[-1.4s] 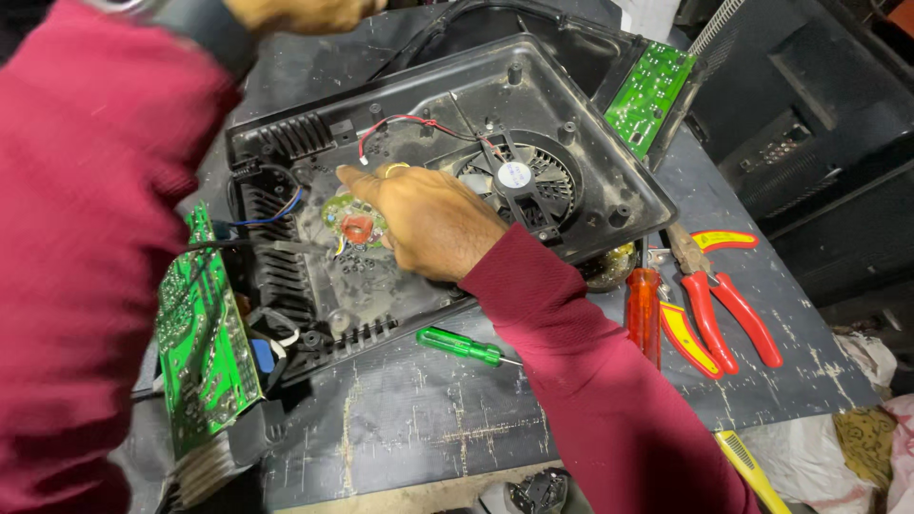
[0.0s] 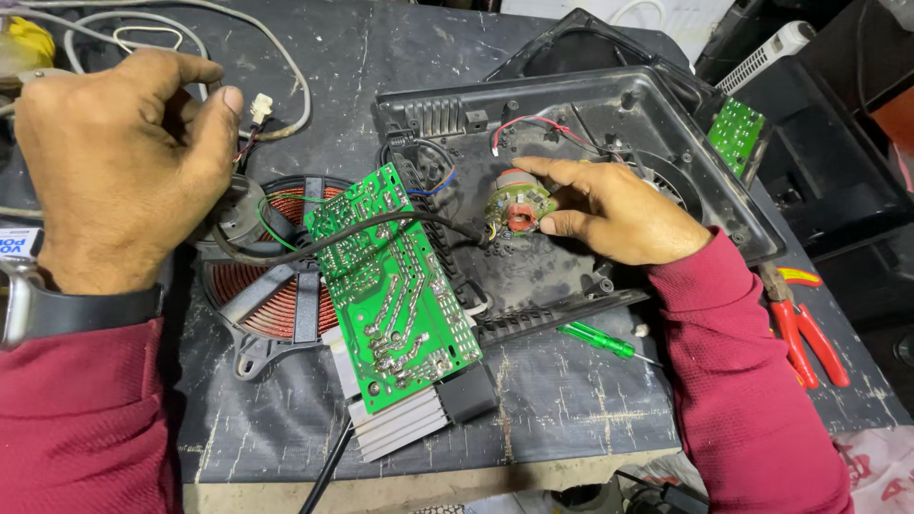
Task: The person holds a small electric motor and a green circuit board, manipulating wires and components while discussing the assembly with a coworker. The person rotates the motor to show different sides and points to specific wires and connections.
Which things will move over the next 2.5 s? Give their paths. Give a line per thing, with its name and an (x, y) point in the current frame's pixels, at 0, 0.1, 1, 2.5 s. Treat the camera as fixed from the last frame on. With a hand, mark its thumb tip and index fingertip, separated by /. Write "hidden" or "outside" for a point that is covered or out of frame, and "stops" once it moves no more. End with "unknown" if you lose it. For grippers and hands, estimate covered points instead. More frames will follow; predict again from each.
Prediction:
left hand: (218, 94)/(204, 84) (225, 96)/(209, 87) (244, 104)/(227, 92) (253, 128)/(229, 54)

